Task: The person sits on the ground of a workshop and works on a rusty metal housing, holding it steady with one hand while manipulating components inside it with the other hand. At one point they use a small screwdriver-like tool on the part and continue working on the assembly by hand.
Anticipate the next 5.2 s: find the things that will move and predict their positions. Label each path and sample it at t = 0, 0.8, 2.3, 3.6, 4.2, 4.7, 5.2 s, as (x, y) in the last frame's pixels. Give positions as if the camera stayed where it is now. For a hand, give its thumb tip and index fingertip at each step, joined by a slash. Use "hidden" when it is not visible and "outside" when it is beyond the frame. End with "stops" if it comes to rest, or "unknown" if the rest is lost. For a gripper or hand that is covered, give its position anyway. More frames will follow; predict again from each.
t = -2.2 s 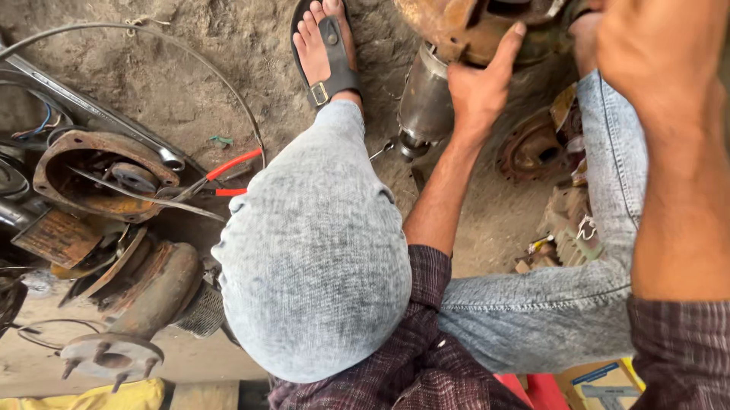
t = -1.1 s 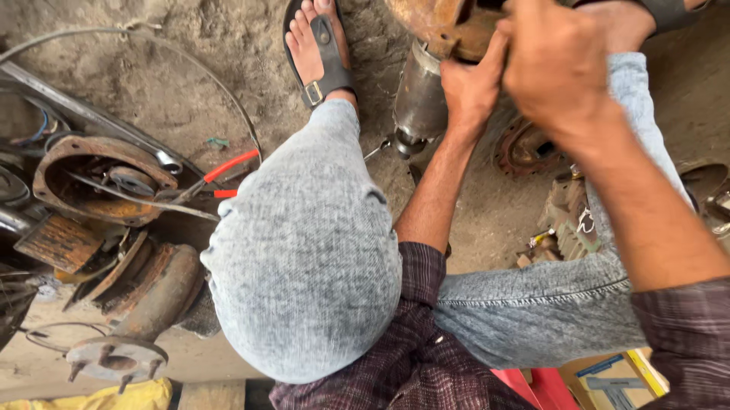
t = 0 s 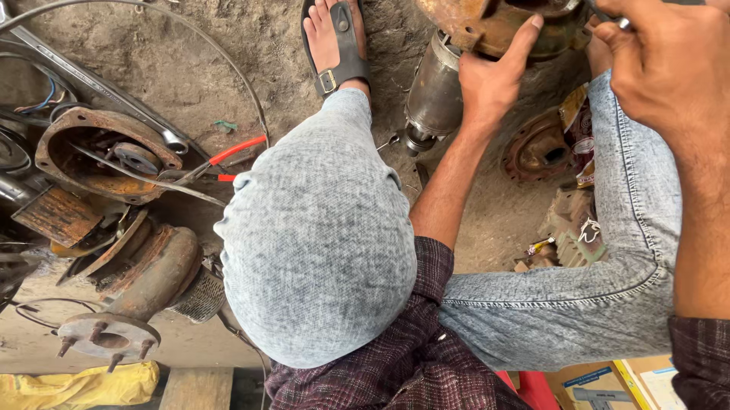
small screwdriver-like metal tool: (618, 20) hidden hidden hidden (600, 29) hidden hidden
right hand: (615, 38)/(606, 27) (603, 8)/(607, 9) (614, 4)/outside (640, 8)/(633, 2) (607, 39)/(598, 33) (610, 4)/(603, 3) (617, 30)/(610, 29)

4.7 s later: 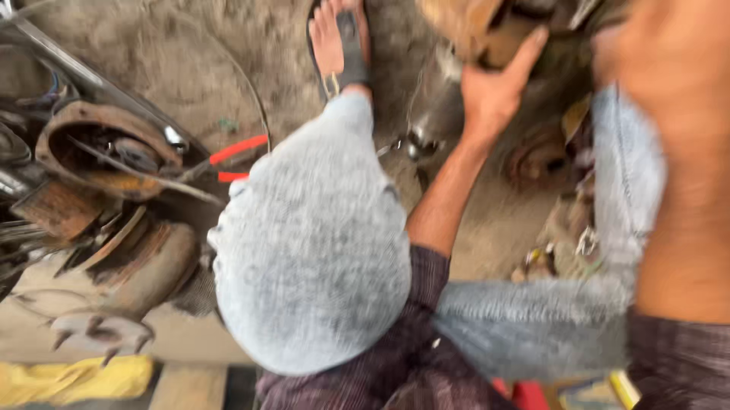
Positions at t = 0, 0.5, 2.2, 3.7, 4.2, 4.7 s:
rusty round metal housing: (504, 25) (504, 37) (483, 35) (507, 42) (503, 47) (498, 34)
left hand: (534, 41)/(524, 41) (535, 42)/(528, 43) (533, 44)/(524, 48) (547, 58)/(531, 48) stops
right hand: (615, 21)/(607, 21) (620, 48)/(613, 46) (548, 26)/(550, 25) (624, 64)/(618, 51) (576, 61)/(573, 61) (602, 31)/(602, 29)

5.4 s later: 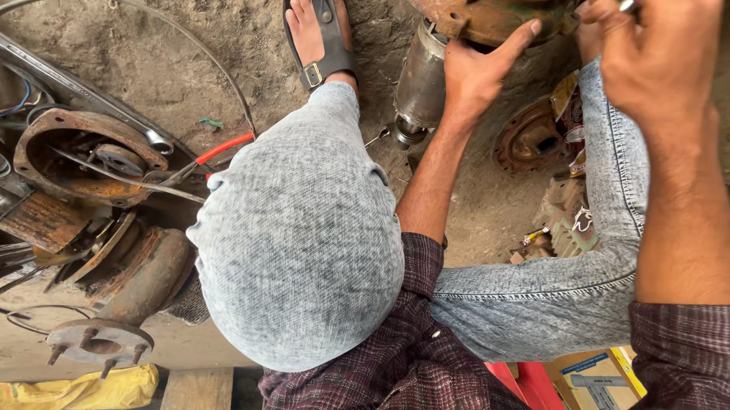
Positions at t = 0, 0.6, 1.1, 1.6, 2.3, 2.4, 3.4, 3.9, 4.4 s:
rusty round metal housing: (493, 16) (449, 16) (494, 15) (491, 19) (442, 20) (443, 18) (488, 29) (481, 31) (474, 22)
left hand: (532, 30)/(518, 18) (519, 32)/(504, 22) (536, 27)/(523, 25) (531, 31)/(517, 23) (517, 33)/(498, 28) stops

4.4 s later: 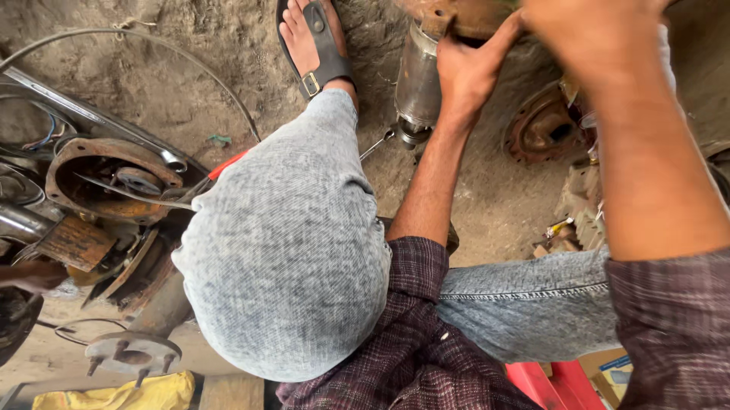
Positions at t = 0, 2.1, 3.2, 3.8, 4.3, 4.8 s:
rusty round metal housing: (470, 14) (478, 8) (481, 11) (436, 21) (483, 8) (482, 11)
left hand: (515, 22)/(497, 20) (525, 17)/(509, 16) (522, 16)/(501, 5) (508, 25)/(492, 19) (527, 10)/(511, 8) (522, 16)/(505, 10)

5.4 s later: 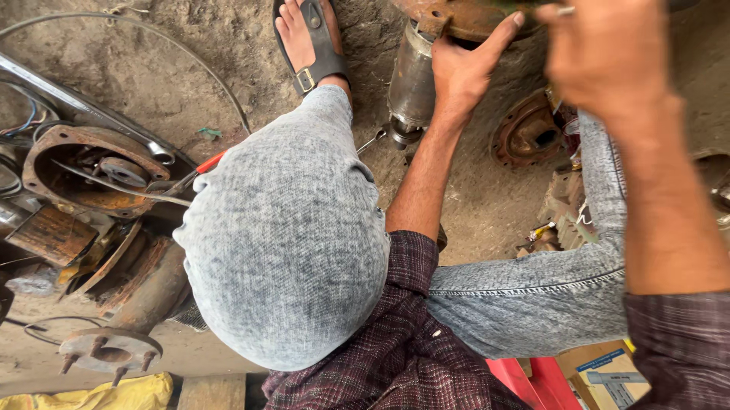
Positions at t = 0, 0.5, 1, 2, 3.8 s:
rusty round metal housing: (472, 15) (432, 20) (477, 14) (479, 13) (460, 9)
left hand: (516, 22)/(500, 10) (504, 28)/(481, 13) (520, 22)/(502, 17) (519, 26)/(504, 20) (513, 19)/(491, 6)

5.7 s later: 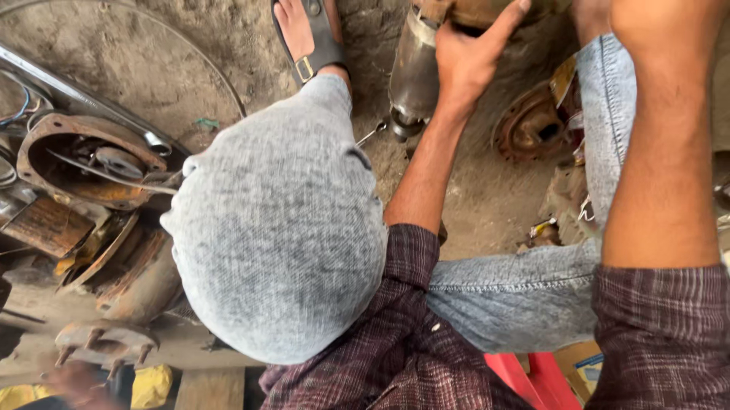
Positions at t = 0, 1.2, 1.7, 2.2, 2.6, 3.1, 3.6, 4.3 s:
rusty round metal housing: (484, 9) (480, 2) (488, 2) (482, 0) (481, 2) (433, 3) (488, 2) (482, 2)
left hand: (521, 5)/(503, 5) (524, 2)/outside (531, 2)/outside (528, 2)/outside (528, 1)/outside (512, 7)/outside outside outside
right hand: outside/(631, 9) outside outside outside (563, 2)/outside unknown

